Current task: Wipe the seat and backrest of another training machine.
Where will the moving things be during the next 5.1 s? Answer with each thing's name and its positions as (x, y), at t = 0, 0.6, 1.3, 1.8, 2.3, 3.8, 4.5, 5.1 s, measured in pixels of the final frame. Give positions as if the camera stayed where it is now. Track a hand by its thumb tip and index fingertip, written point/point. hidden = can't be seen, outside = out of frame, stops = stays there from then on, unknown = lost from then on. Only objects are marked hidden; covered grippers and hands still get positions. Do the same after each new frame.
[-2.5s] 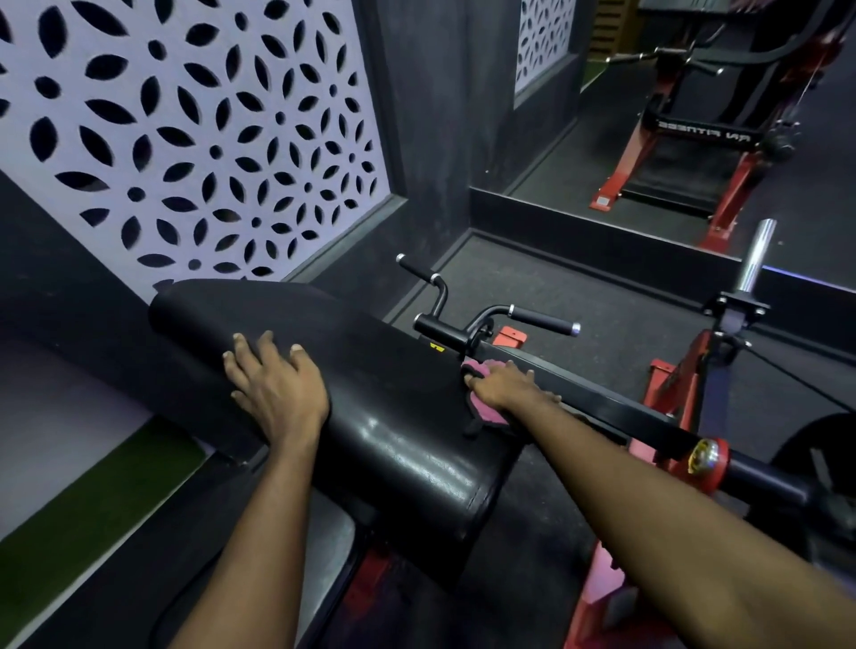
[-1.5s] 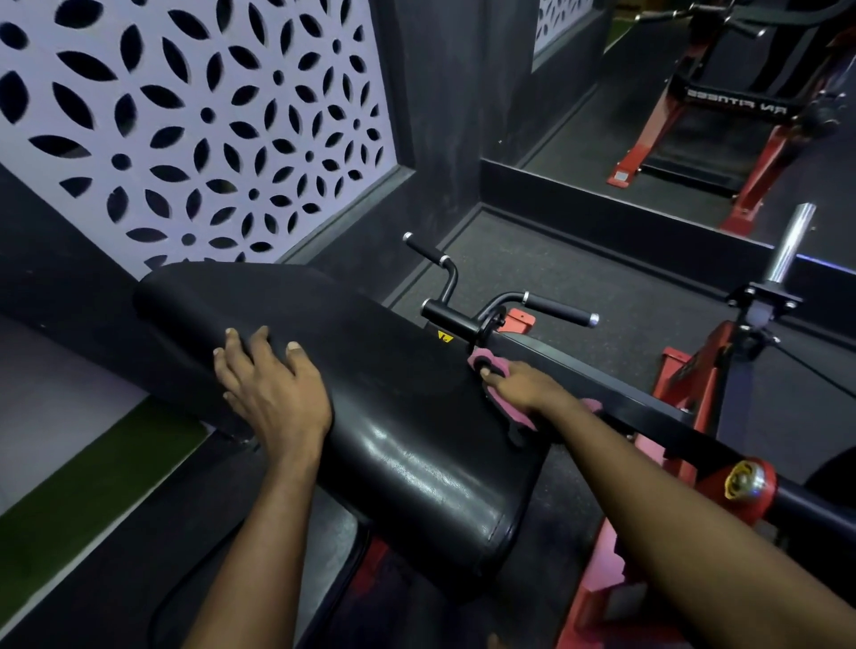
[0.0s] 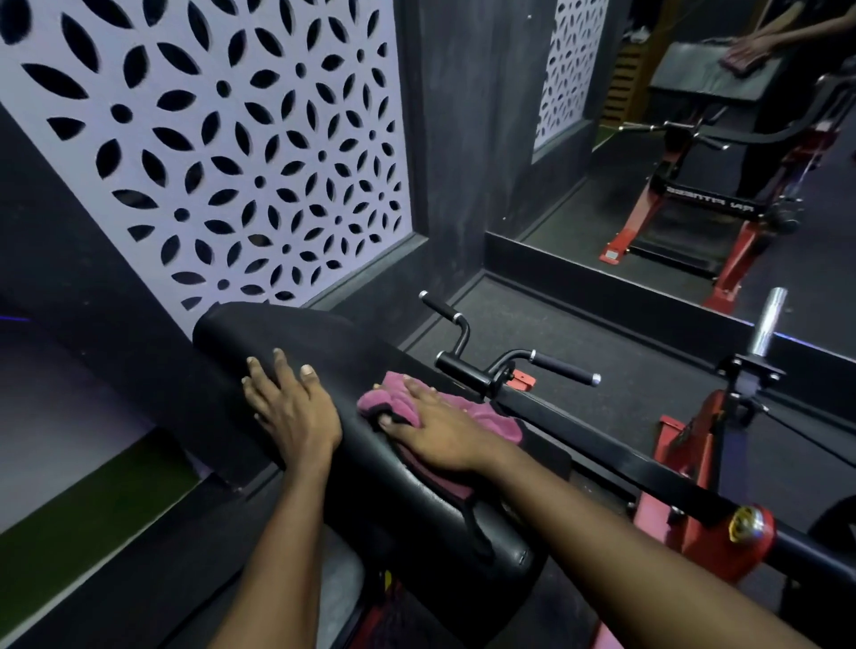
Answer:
pink and grey cleaning cloth: (439, 415) (445, 407) (453, 399) (471, 403) (467, 392) (367, 365) (373, 364) (362, 352)
left hand: (304, 369)/(278, 353) (304, 369)/(276, 351) (304, 367)/(276, 349) (305, 371)/(278, 351) (304, 370)/(275, 350) (248, 351)/(233, 333) stops
right hand: (373, 424)/(373, 384) (396, 402)/(406, 376) (406, 388)/(417, 365) (432, 403)/(440, 379) (430, 381)/(445, 364) (319, 376)/(309, 337) (335, 380)/(324, 345) (321, 339)/(325, 331)

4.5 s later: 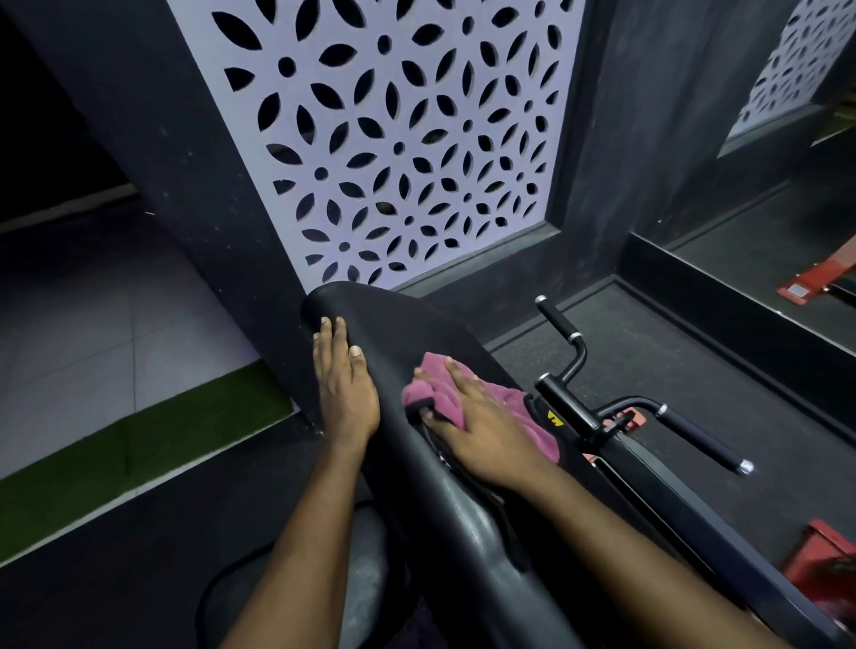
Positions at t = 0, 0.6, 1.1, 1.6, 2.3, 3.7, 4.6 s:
pink and grey cleaning cloth: (471, 403) (461, 373) (474, 377) (498, 390) (500, 377) (394, 320) (406, 313)
left hand: (350, 347)/(335, 319) (350, 346)/(336, 317) (347, 346)/(336, 317) (348, 346)/(337, 317) (346, 346)/(335, 316) (309, 294)/(326, 298) (308, 293)/(323, 300)
right hand: (425, 414)/(422, 363) (420, 352)/(427, 335) (440, 356)/(446, 337) (467, 373)/(480, 353) (496, 354)/(508, 371) (349, 330)/(352, 291) (362, 301)/(368, 276)

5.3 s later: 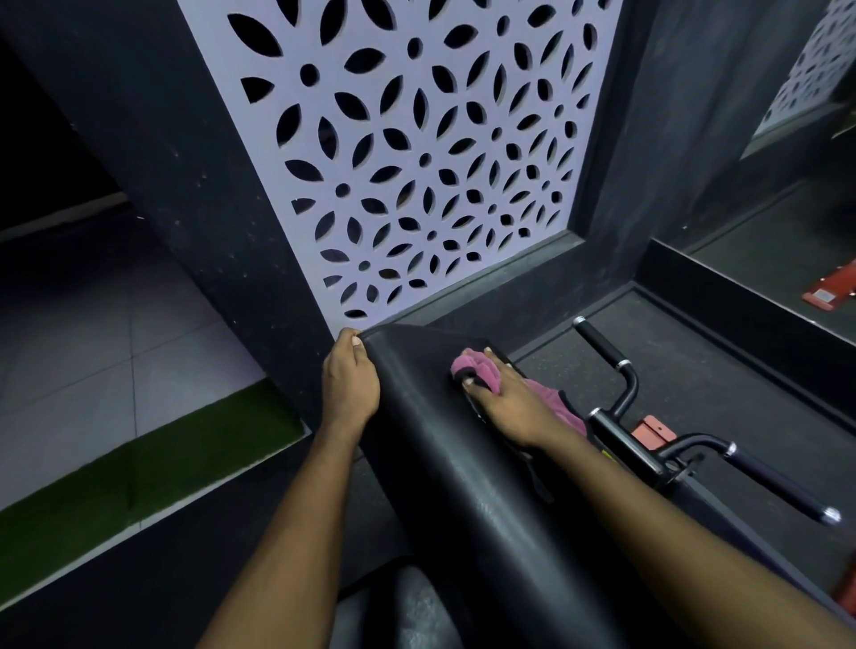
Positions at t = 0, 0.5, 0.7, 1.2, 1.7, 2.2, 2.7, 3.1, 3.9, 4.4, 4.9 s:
pink and grey cleaning cloth: (511, 392) (502, 381) (458, 344) (467, 325) (513, 365) (492, 346) (521, 387) (575, 431) outside outside outside
left hand: (351, 340)/(365, 348) (361, 322)/(373, 334) (360, 323)/(373, 337) (361, 322)/(374, 342) (361, 322)/(375, 341) (359, 322)/(374, 338) (358, 326)/(371, 336) (359, 328)/(360, 328) (666, 578)/(644, 558) (676, 602)/(631, 571) (686, 610)/(634, 582)
right hand: (461, 381)/(470, 351) (452, 383)/(445, 343) (409, 330)/(411, 302) (454, 315)/(471, 326) (502, 359)/(517, 367) (464, 330)/(467, 340) (502, 394)/(506, 388) (559, 433)/(582, 430) outside outside outside

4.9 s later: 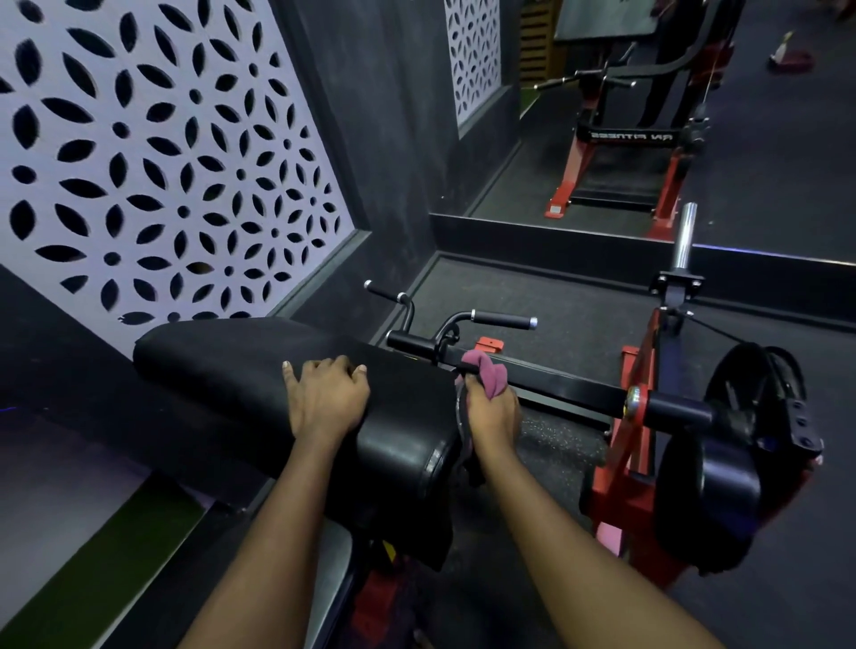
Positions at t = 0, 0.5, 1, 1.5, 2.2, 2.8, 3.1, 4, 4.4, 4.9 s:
pink and grey cleaning cloth: (483, 377) (499, 383) (486, 318) (429, 307) (436, 335) (398, 339) (396, 343) (415, 273) (402, 266) (400, 239)
left hand: (358, 365)/(347, 376) (359, 361)/(347, 375) (442, 334)/(439, 289) (429, 251)/(429, 236) (349, 280)/(369, 272) (356, 293)/(359, 287) (369, 303)/(357, 319) (362, 241)/(339, 205) (222, 160)/(249, 151) (202, 156)/(227, 177)
right hand: (465, 376)/(476, 389) (481, 373)/(491, 386) (497, 301)/(496, 279) (461, 267)/(457, 245) (458, 254)/(461, 265) (459, 285)/(463, 284) (427, 301)/(415, 270) (525, 263)/(534, 257) (538, 258)/(533, 248) (597, 141)/(590, 160)

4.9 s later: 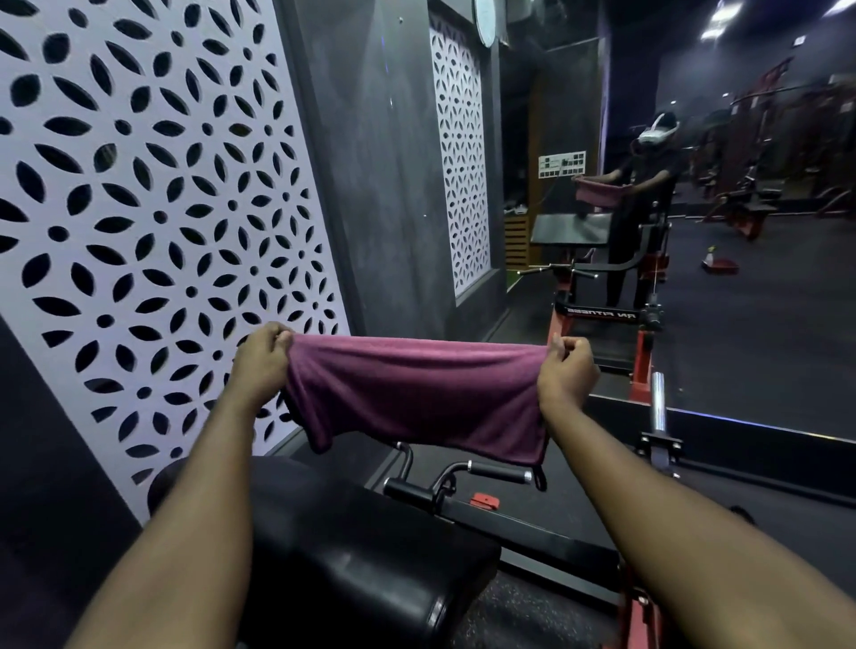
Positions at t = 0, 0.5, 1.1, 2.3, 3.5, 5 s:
pink and grey cleaning cloth: (417, 395) (410, 434) (421, 447) (447, 451) (498, 555) (500, 545)
left hand: (285, 330)/(298, 344) (313, 376)/(287, 398) (413, 333)/(405, 340) (461, 380)/(441, 355) (432, 476)/(437, 477) (399, 510)/(388, 523)
right hand: (560, 335)/(557, 345) (501, 408)/(529, 407) (412, 384)/(413, 369) (444, 416)/(438, 405) (496, 472)/(515, 486) (489, 541)/(493, 543)

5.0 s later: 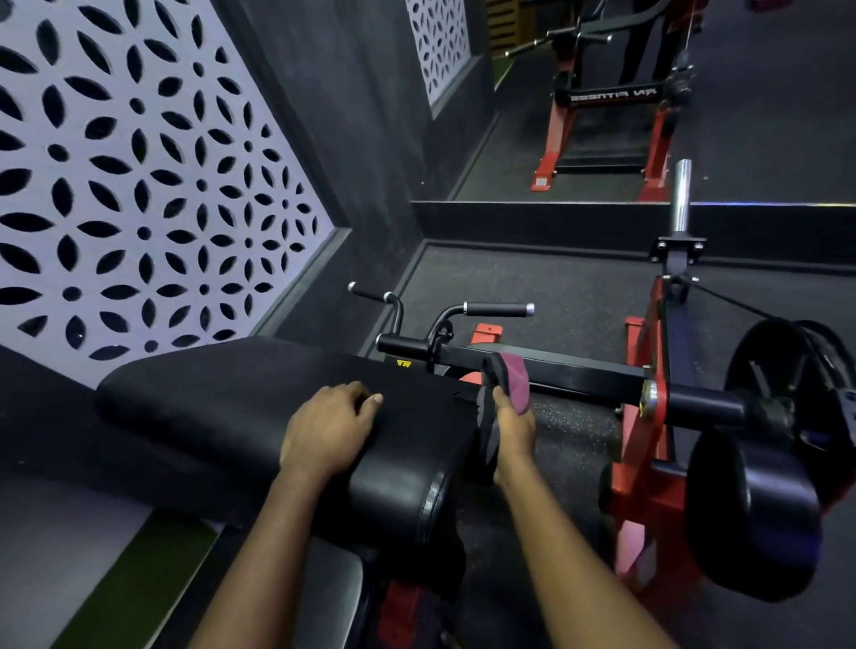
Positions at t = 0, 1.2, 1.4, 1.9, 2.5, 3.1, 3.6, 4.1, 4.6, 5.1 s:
pink and grey cleaning cloth: (503, 395) (398, 361) (413, 364) (355, 354) (341, 355) (289, 344) (245, 339) (233, 341) (175, 354) (120, 365)
left hand: (376, 390)/(368, 403) (292, 368)/(294, 373) (285, 361)/(285, 366) (222, 374)/(212, 373) (176, 374)/(127, 375) (142, 364)/(102, 369) (128, 368)/(99, 368) (122, 377)/(91, 381) (118, 382)/(97, 385) (67, 435)/(38, 416)
right hand: (491, 392)/(496, 392) (390, 355)/(391, 363) (396, 352)/(392, 356) (340, 341)/(357, 351) (323, 345)/(350, 355) (270, 332)/(296, 344) (225, 331)/(248, 337) (209, 341)/(225, 343) (148, 354)/(166, 356) (94, 366)/(109, 373)

